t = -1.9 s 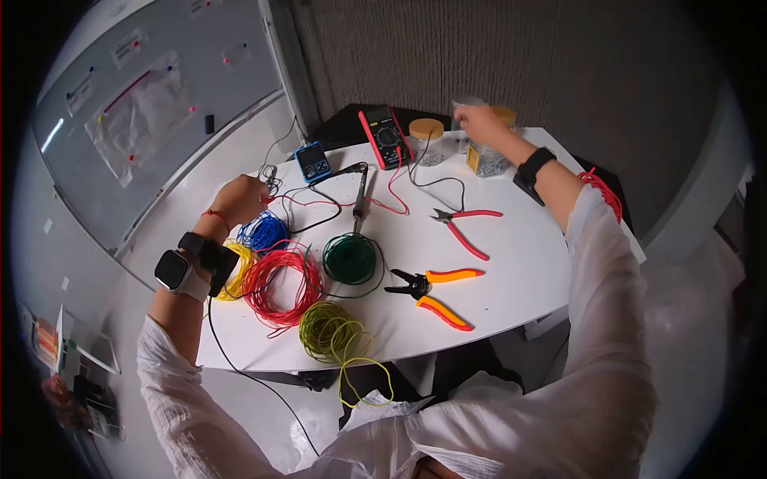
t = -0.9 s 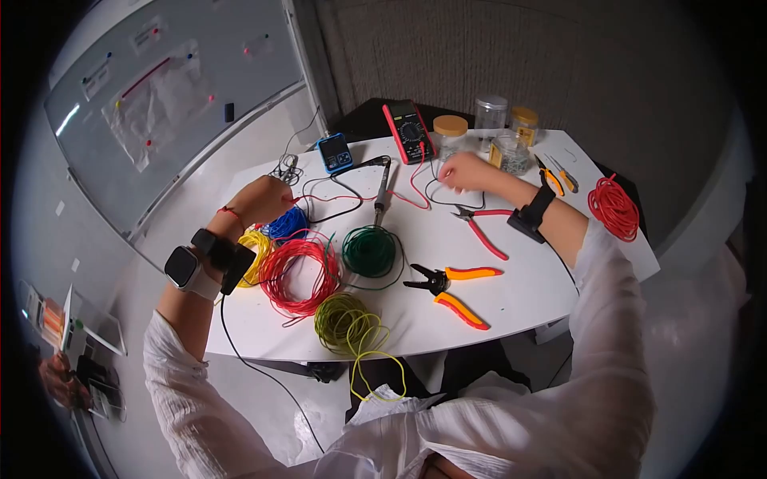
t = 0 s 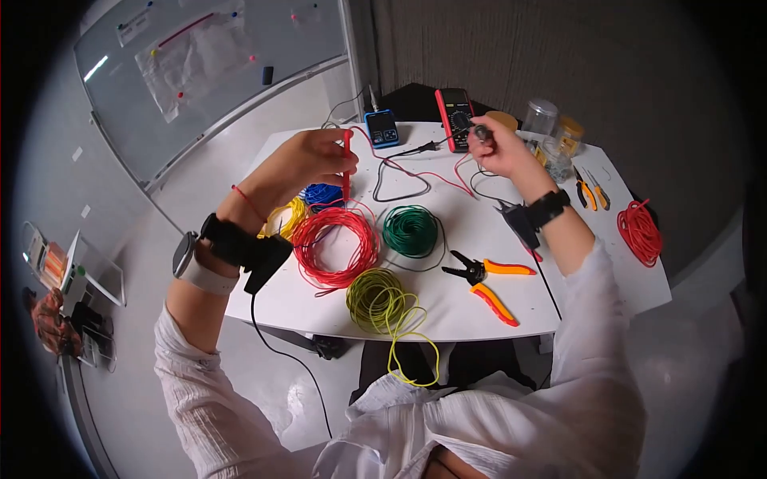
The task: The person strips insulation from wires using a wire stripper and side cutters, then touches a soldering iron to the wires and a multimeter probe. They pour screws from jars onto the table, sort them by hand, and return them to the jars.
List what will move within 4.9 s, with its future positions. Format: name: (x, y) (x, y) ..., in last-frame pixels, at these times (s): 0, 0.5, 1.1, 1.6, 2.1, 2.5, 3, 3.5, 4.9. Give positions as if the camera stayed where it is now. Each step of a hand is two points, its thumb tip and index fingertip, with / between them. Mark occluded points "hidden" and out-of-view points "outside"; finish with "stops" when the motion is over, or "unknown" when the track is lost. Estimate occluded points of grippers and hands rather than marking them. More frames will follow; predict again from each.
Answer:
gray soldering iron: (482, 133) (501, 205) (481, 216) (482, 215) (482, 215) (481, 216) (523, 317) (496, 312) (460, 315)
red multimeter probe: (346, 165) (344, 183) (347, 193) (351, 194) (351, 196) (350, 196) (331, 320) (375, 341) (303, 301)
left hand: (352, 165)/(354, 144) (352, 181)/(341, 171) (348, 191)/(336, 187) (354, 193)/(340, 189) (352, 195)/(341, 190) (351, 195)/(340, 191) (326, 310)/(305, 284) (374, 350)/(364, 313) (304, 301)/(300, 272)
right hand: (470, 120)/(481, 130) (483, 201)/(473, 189) (469, 213)/(461, 204) (472, 212)/(462, 204) (474, 210)/(462, 205) (475, 211)/(463, 207) (530, 323)/(517, 314) (509, 304)/(493, 307) (443, 328)/(445, 305)

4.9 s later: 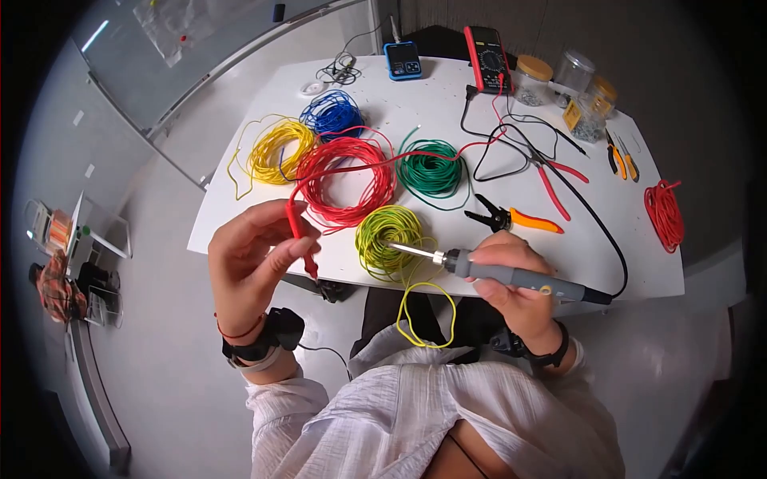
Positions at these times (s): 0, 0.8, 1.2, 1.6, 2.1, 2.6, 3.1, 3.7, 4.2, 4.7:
gray soldering iron: (497, 273) (456, 250) (455, 251) (456, 252) (449, 150) (382, 144) (371, 150) (368, 150) (370, 152) (365, 163)
red multimeter probe: (302, 243) (318, 210) (316, 212) (317, 215) (261, 158) (249, 129) (258, 130) (258, 132) (263, 131) (264, 129)
left hand: (303, 244)/(300, 207) (318, 216)/(304, 193) (319, 219)/(307, 194) (321, 220)/(305, 196) (267, 139)/(266, 122) (251, 129)/(240, 118) (262, 129)/(249, 118) (261, 129)/(247, 119) (268, 132)/(255, 120) (271, 131)/(259, 119)
right hand: (470, 286)/(476, 257) (421, 255)/(425, 231) (421, 258)/(426, 233) (423, 259)/(427, 237) (431, 147)/(410, 145) (370, 144)/(359, 135) (364, 150)/(348, 136) (360, 150)/(345, 137) (362, 151)/(348, 140) (349, 166)/(343, 150)

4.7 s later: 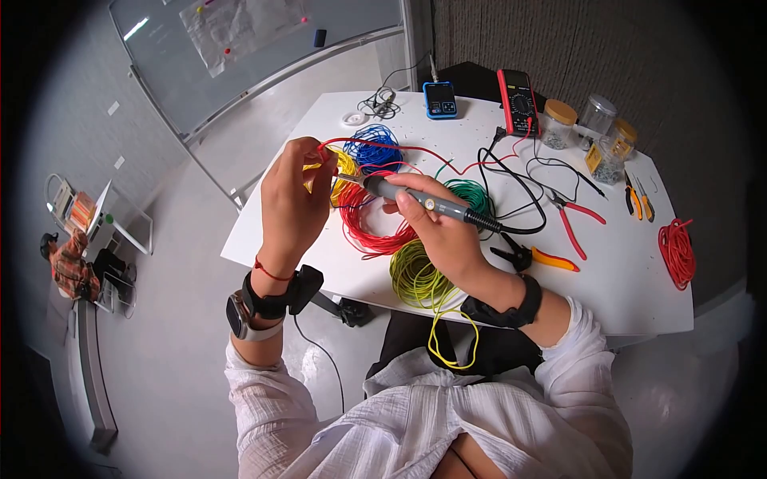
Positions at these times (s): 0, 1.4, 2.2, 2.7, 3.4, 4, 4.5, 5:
gray soldering iron: (411, 198) (413, 208) (516, 114) (407, 124) (366, 185) (344, 204) stops
red multimeter probe: (324, 157) (325, 154) (493, 176) (414, 180) (388, 247) (380, 257) stops
black multimeter probe: (591, 183) (591, 183) (591, 183) (585, 165) (569, 122) (467, 135) (454, 166) (436, 125)
left hand: (330, 159)/(321, 147) (333, 159)/(323, 149) (498, 180)/(496, 175) (413, 181)/(415, 171) (388, 249)/(384, 241) (373, 257)/(369, 249) (366, 251)/(365, 243) (364, 253)/(362, 244)
right hand: (398, 199)/(391, 184) (393, 210)/(393, 190) (488, 113)/(502, 146) (597, 180)/(597, 182) (576, 119)/(572, 121) (509, 132)/(496, 123) (474, 143)/(458, 143) (487, 100)/(478, 113)

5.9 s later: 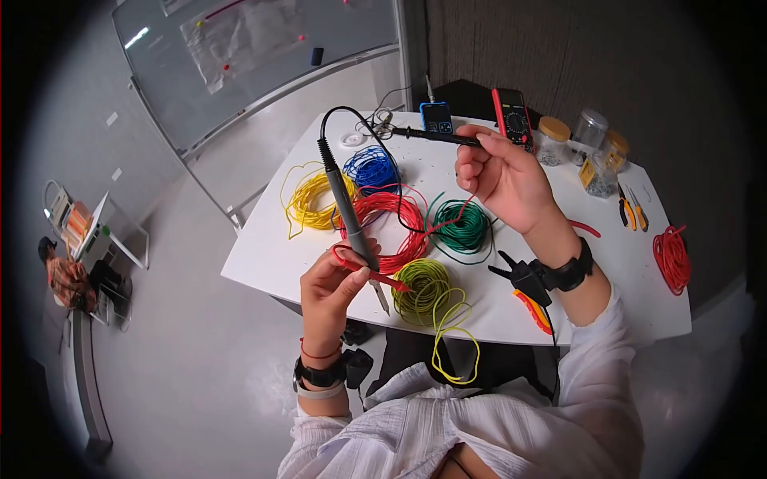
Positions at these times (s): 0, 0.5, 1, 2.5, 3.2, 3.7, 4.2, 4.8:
black multimeter probe: (437, 137) (412, 183) (382, 187) (447, 125) (459, 167) (554, 199) (597, 174) hidden
left hand: (366, 273)/(365, 265) (373, 277)/(371, 269) (377, 285)/(373, 277) (381, 284)/(379, 274) (380, 284)/(378, 275) (379, 285)/(375, 277) (377, 280)/(375, 271) (368, 281)/(366, 271)
right hand: (486, 139)/(459, 132) (443, 174)/(434, 171) (421, 174)/(401, 175) (484, 129)/(482, 123) (489, 136)/(480, 155) (533, 153)/(549, 178) (592, 183)/(597, 181) (600, 195)/(599, 194)

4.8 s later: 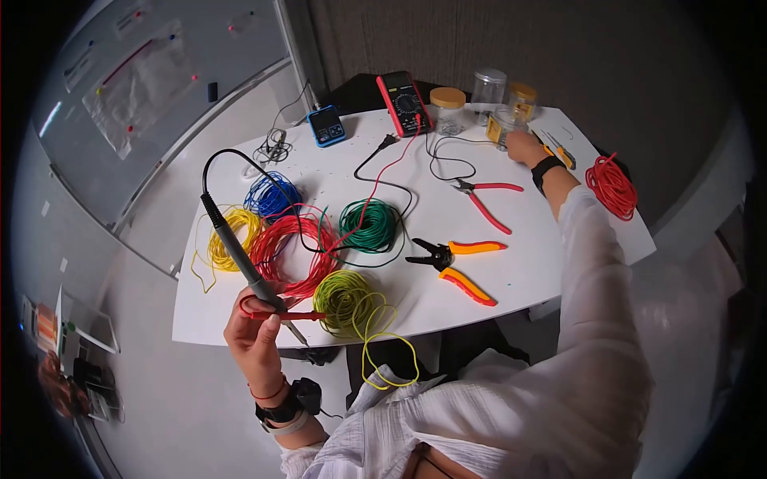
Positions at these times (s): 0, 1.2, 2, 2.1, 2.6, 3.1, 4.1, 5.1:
gray soldering iron: (248, 268) (401, 166) (282, 295) (276, 289) (263, 286) (262, 287) (258, 287) (256, 285)
red multimeter probe: (289, 316) (246, 260) (171, 214) (172, 212) (176, 205) stops
left hand: (273, 316)/(269, 306) (243, 256)/(240, 248) (177, 214)/(170, 212) (177, 213)/(171, 209) (180, 208)/(176, 203) stops
right hand: (513, 148)/(513, 147) (406, 133)/(397, 151) (279, 306)/(260, 288) (274, 298)/(255, 281) (253, 292)/(236, 274) (250, 297)/(236, 275) (237, 295)/(231, 271) (237, 293)/(227, 271)

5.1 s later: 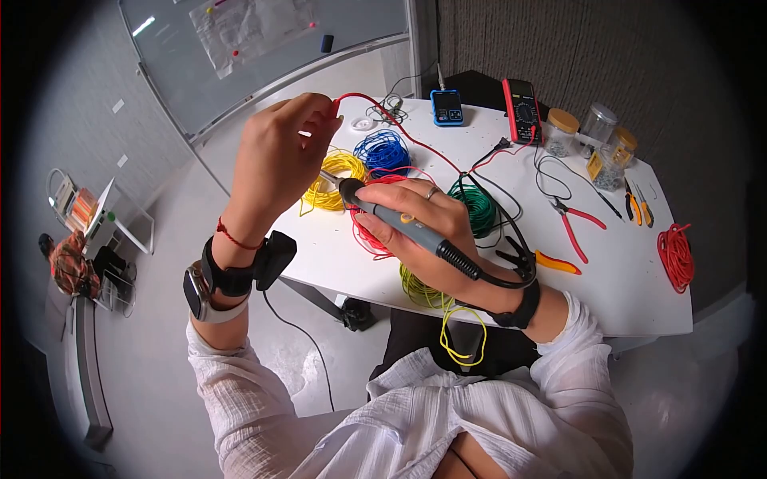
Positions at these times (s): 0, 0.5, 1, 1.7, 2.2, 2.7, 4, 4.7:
gray soldering iron: (393, 218) (395, 217) (561, 145) (560, 120) (521, 141) (495, 126) (501, 148) (501, 148)
red multimeter probe: (332, 113) (334, 113) (370, 137) (491, 104) hidden hidden (461, 146) (461, 146)
left hand: (334, 119)/(330, 114) (336, 121)/(331, 116) (360, 146)/(360, 133) (464, 109)/(468, 106) (461, 132)/(459, 131) (434, 103)/(434, 104) (536, 13)/(525, 0) (413, 345)/(416, 332)
right hand: (366, 221)/(370, 195) (367, 220)/(370, 195) (542, 135)/(529, 135) (531, 100)/(541, 121) (493, 134)/(501, 142) (482, 128)/(481, 123) (549, 236)/(546, 224) (567, 304)/(574, 289)

